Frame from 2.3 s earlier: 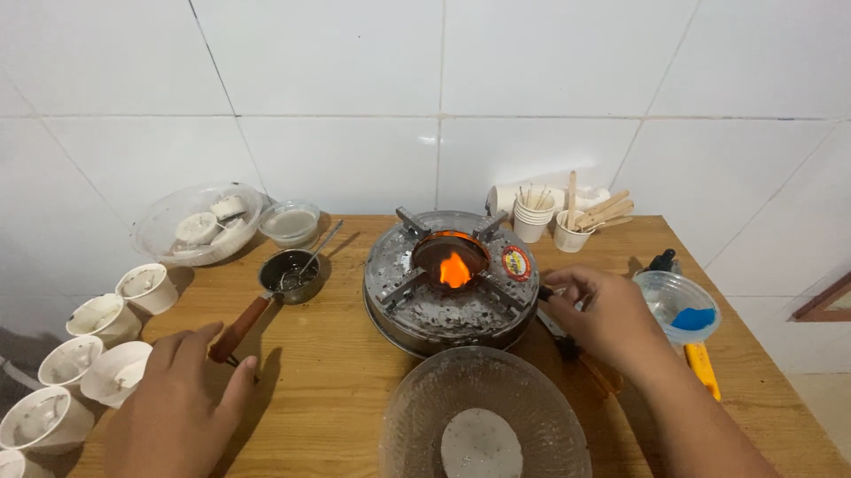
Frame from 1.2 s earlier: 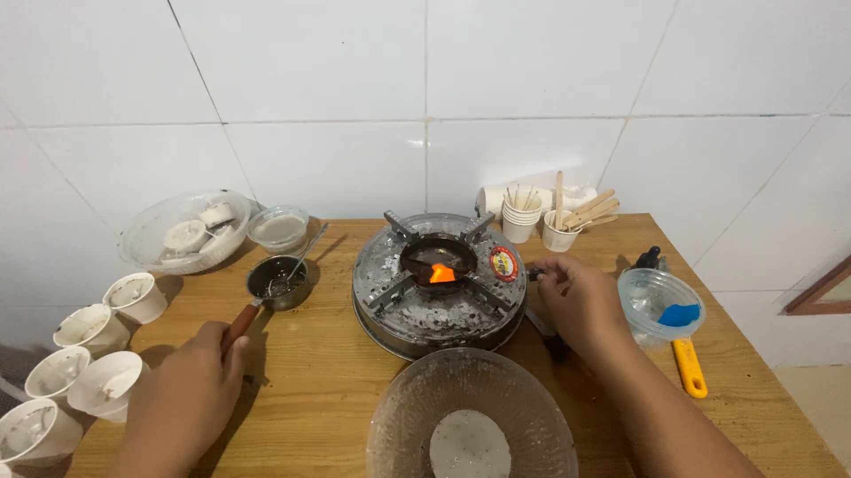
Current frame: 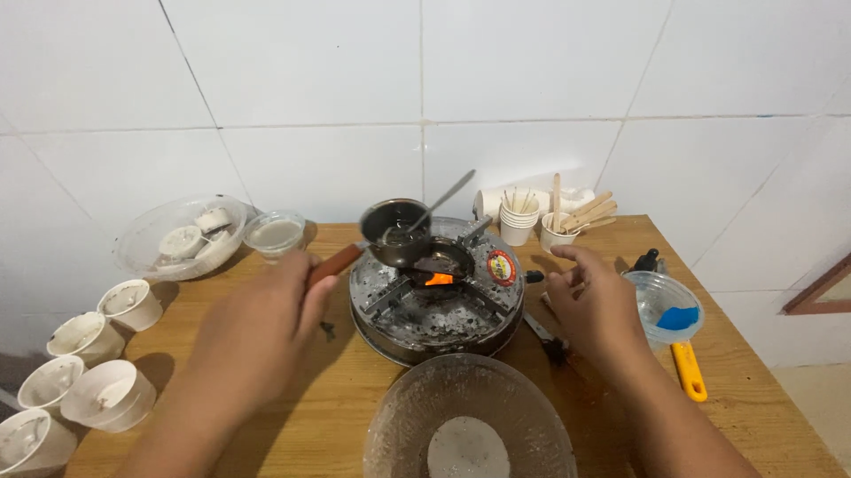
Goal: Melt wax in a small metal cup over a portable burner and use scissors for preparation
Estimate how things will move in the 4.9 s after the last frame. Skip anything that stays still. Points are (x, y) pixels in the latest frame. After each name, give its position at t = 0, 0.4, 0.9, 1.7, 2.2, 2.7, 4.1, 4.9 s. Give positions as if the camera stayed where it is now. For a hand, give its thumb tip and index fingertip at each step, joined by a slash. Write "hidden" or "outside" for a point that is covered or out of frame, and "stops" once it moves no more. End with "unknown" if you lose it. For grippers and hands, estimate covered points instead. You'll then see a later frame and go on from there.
small metal cup with wooden handle: (396, 232) (434, 259) stops
thin metal spoon: (436, 204) (462, 243) (465, 248) (472, 257) (471, 254) (468, 254) (463, 254) (472, 246)
left hand: (331, 282)/(308, 294) (374, 306)/(358, 308) (376, 310)/(368, 296) (375, 309)/(377, 283) (374, 305)/(373, 277) (380, 314)/(366, 267) (380, 311)/(364, 271) (380, 306)/(370, 272)
right hand: (554, 279)/(553, 254) (554, 281)/(551, 255) (553, 285)/(547, 265) (553, 287)/(550, 265) (554, 283)/(550, 263) (507, 222)/(519, 223) (510, 264)/(487, 260) (501, 257)/(490, 243)

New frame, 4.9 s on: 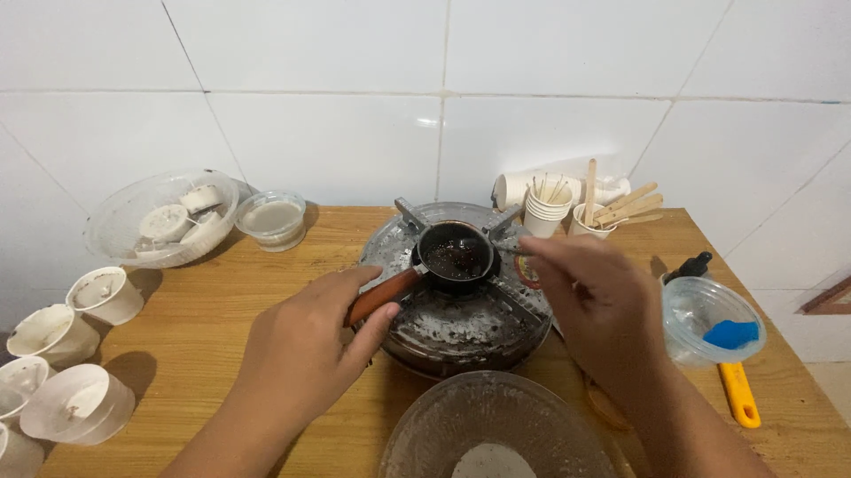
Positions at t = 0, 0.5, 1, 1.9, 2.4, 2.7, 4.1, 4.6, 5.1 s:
orange-handled scissors: (596, 393) (596, 393) (596, 393) (596, 393) (591, 364) (592, 366) (613, 262) (574, 260) (583, 251)
left hand: (390, 313)/(377, 271) (385, 307)/(383, 286) (384, 306)/(381, 287) (380, 307)/(376, 292) (385, 307)/(378, 291) (384, 309)/(378, 289) (385, 311)/(385, 283) stops
right hand: (537, 262)/(523, 245) (545, 253)/(531, 248) (541, 248)/(527, 250) (587, 376)/(606, 351) (611, 369)/(579, 330) (632, 383)/(591, 338) (637, 299)/(627, 257) (603, 288)/(587, 258) (610, 281)/(599, 249)

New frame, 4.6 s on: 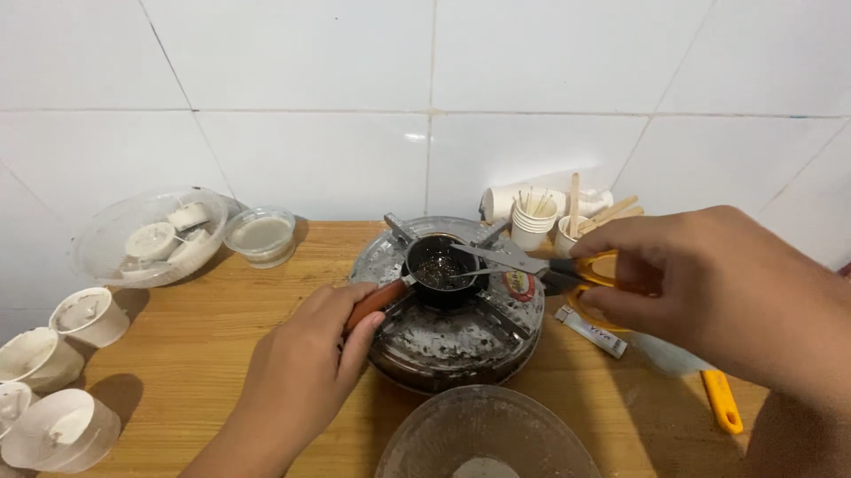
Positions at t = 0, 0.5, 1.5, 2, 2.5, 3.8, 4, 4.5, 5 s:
orange-handled scissors: (565, 275) (573, 265) (529, 285) (518, 288) (514, 288) (502, 283) (503, 282) (507, 273) (530, 257)
right hand: (593, 297)/(577, 269) (599, 291)/(588, 259) (552, 314)/(529, 290) (541, 307)/(522, 279) (532, 311)/(518, 285) (524, 306)/(519, 288) (527, 301)/(514, 282) (531, 293)/(515, 280) (551, 281)/(544, 264)

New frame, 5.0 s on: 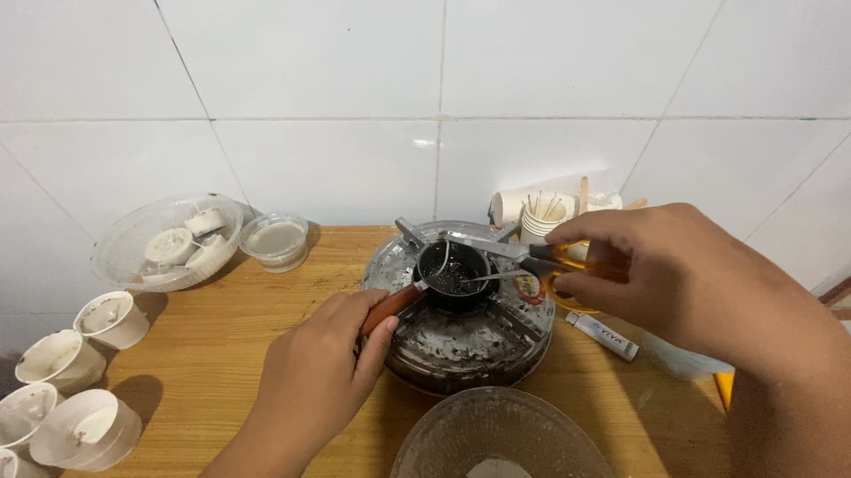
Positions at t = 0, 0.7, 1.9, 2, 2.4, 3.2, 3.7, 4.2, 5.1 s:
orange-handled scissors: (541, 258) (562, 248) (563, 250) (564, 250) (565, 267) (593, 268) (552, 273) (545, 277) (548, 270)
candle wick with metal tab: (444, 258) (458, 245) (457, 249) (458, 247) (459, 247) (459, 247) (459, 247) (455, 250) (451, 248)
right hand: (562, 282)/(554, 266) (585, 274)/(571, 251) (584, 266)/(573, 257) (585, 267)/(575, 253) (583, 269)/(587, 293) (608, 281)/(600, 299) (567, 277)/(572, 304) (572, 287)/(554, 296) (568, 287)/(553, 283)

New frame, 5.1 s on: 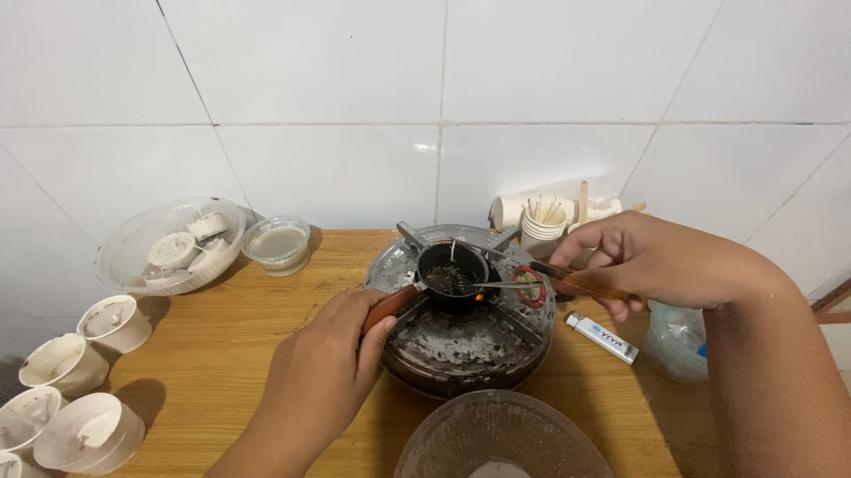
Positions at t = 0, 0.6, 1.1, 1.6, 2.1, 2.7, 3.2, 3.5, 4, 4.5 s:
small metal cup with wooden handle: (452, 276) (453, 275) (452, 277) (453, 275) (452, 275) (451, 274) (449, 262) (445, 256) (443, 256) (460, 273)
thin metal spoon: (499, 285) (499, 285) (499, 285) (499, 285) (499, 285) (499, 285) (500, 273) (496, 263) (494, 266) (515, 283)
orange-handled scissors: (548, 271) (550, 257) (646, 227) (672, 244) (655, 255) (688, 251) (601, 328) (590, 352) (583, 364) (583, 364)
candle wick with metal tab: (452, 250) (460, 234) hidden hidden hidden hidden hidden hidden hidden hidden
left hand: (389, 323)/(386, 302) (389, 323)/(386, 302) (385, 325)/(386, 304) (386, 326)/(380, 299) (386, 325)/(381, 300) (386, 323)/(381, 296) (381, 317)/(378, 293) (373, 314)/(374, 289) (368, 313)/(369, 287) (387, 322)/(389, 297)
right hand: (568, 287)/(553, 284) (570, 267)/(554, 273) (663, 245)/(643, 249) (672, 257)/(680, 273) (658, 262)/(681, 286) (687, 274)/(700, 281) (587, 344)/(625, 362) (593, 342)/(597, 345) (560, 304)/(548, 287) (580, 293)/(562, 281)

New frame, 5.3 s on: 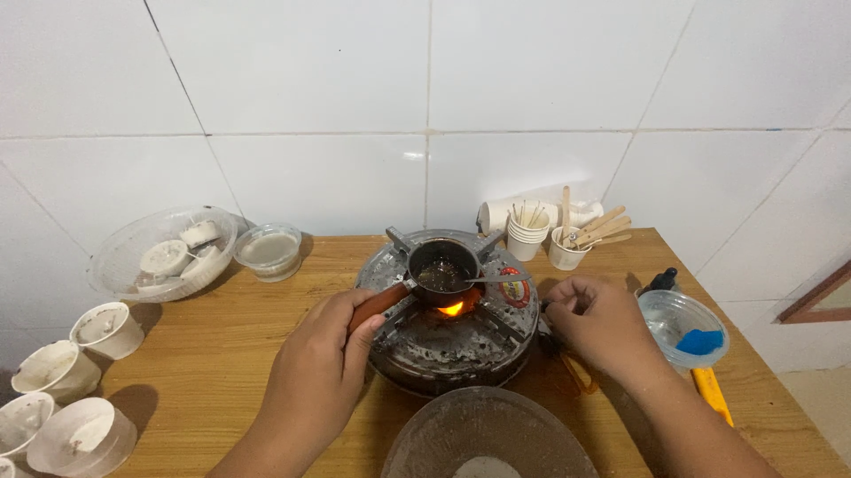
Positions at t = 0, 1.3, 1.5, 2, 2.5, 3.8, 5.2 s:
small metal cup with wooden handle: (443, 271) (470, 281) (473, 281) (477, 285) (483, 290) (478, 287) (412, 245)
thin metal spoon: (492, 279) (506, 299) (513, 283) (503, 302) (522, 285) (519, 287) hidden
left hand: (376, 320)/(375, 297) (390, 335)/(401, 305) (391, 336)/(402, 306) (397, 342)/(400, 310) (397, 342)/(408, 315) (395, 342)/(400, 310) (340, 299)/(345, 278)
right hand: (558, 311)/(550, 313) (529, 306)/(529, 297) (570, 287)/(553, 277) (557, 305)/(541, 314) (603, 277)/(571, 280) (598, 277)/(571, 284) (549, 310)/(515, 279)

